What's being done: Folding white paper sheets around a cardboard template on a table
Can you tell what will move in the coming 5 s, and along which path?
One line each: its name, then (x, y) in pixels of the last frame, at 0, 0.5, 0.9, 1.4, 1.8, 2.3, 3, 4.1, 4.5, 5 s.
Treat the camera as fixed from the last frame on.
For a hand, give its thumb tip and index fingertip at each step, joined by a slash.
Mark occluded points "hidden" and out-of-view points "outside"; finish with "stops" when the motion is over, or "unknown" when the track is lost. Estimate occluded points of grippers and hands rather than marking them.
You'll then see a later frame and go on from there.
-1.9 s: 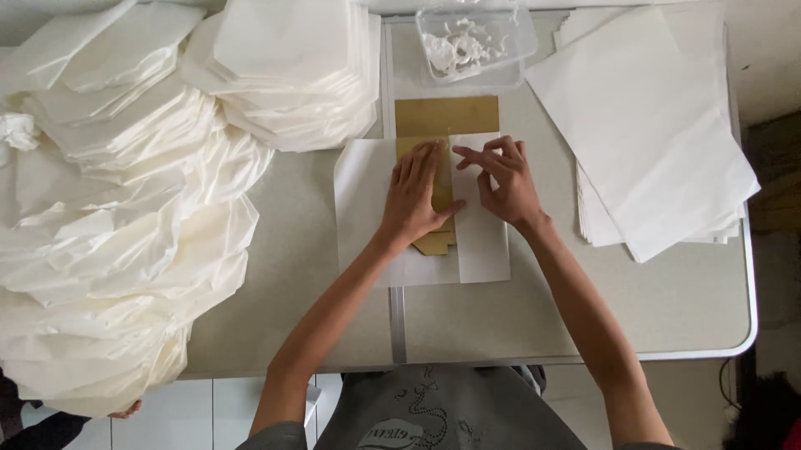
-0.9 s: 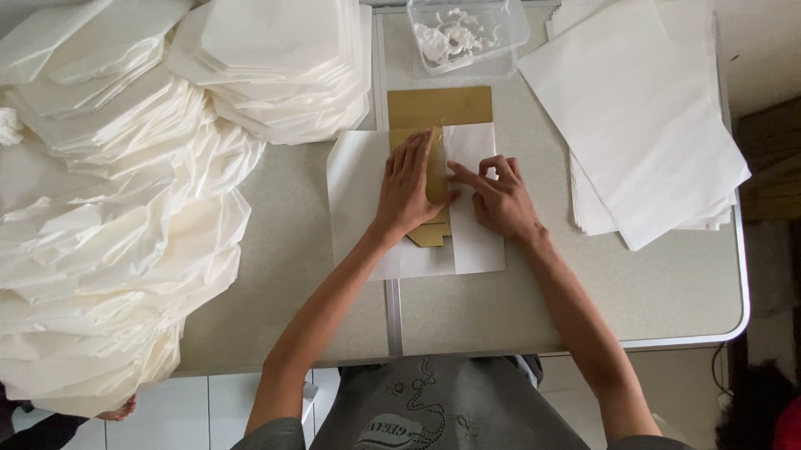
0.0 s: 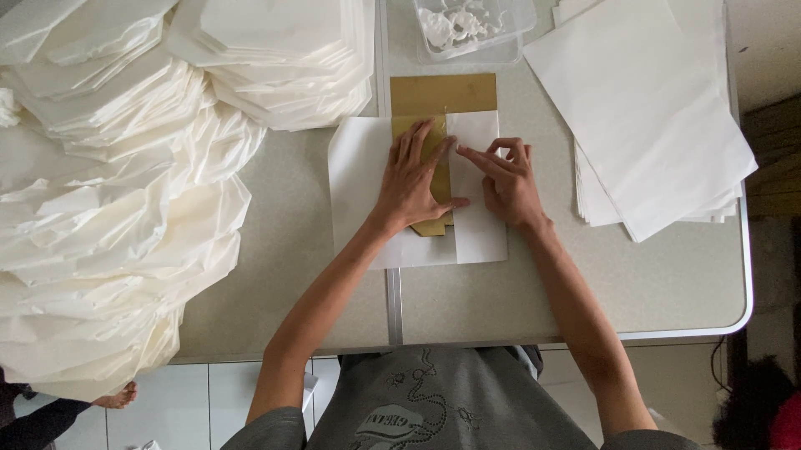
left hand: (469, 208)/(454, 139) (468, 216)/(455, 138) (437, 158)/(455, 141) stops
right hand: (492, 171)/(461, 148) (495, 176)/(462, 165) (494, 195)/(459, 168) (494, 192)/(462, 190) (497, 191)/(464, 174) (494, 210)/(465, 183) (491, 210)/(459, 222) (493, 231)/(456, 238) (498, 233)/(468, 239) (484, 249)/(459, 258)

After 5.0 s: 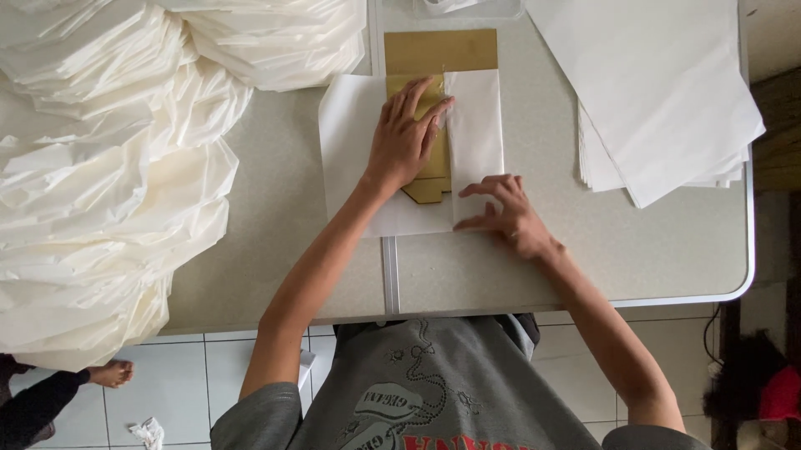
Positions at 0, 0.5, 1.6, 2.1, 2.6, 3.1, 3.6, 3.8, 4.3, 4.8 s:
white paper sheet: (417, 154) (418, 154) (419, 151) (440, 148) (446, 149) stops
left hand: (434, 117)/(450, 99) (435, 117)/(451, 98) (339, 112)/(309, 102) (405, 112)/(393, 111) (442, 119)/(438, 120) (443, 114)/(440, 116) (442, 107)/(436, 109) (439, 104)/(435, 106) (446, 112)/(441, 117) (455, 119)/(448, 99)
right hand: (482, 214)/(456, 224) (484, 210)/(457, 202) (467, 141)/(469, 90) (467, 142)/(473, 87) (467, 142)/(474, 87) (466, 142)/(474, 86) (456, 166)/(470, 94) (456, 195)/(465, 110) (455, 213)/(471, 125) (450, 200)/(462, 125)

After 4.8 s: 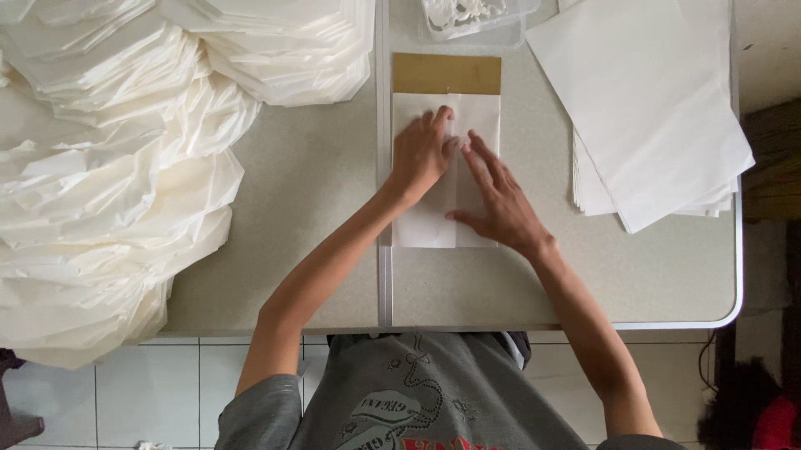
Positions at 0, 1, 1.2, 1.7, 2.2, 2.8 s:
left hand: (455, 140)/(449, 121) (459, 96)/(425, 92) (461, 100)/(423, 91) (458, 98)/(423, 90) (457, 101)/(424, 89) (423, 188)/(431, 179)
right hand: (447, 218)/(461, 147) (443, 157)/(469, 77) (448, 171)/(469, 91) (449, 232)/(472, 143) (392, 230)/(413, 145) (466, 194)/(476, 144)

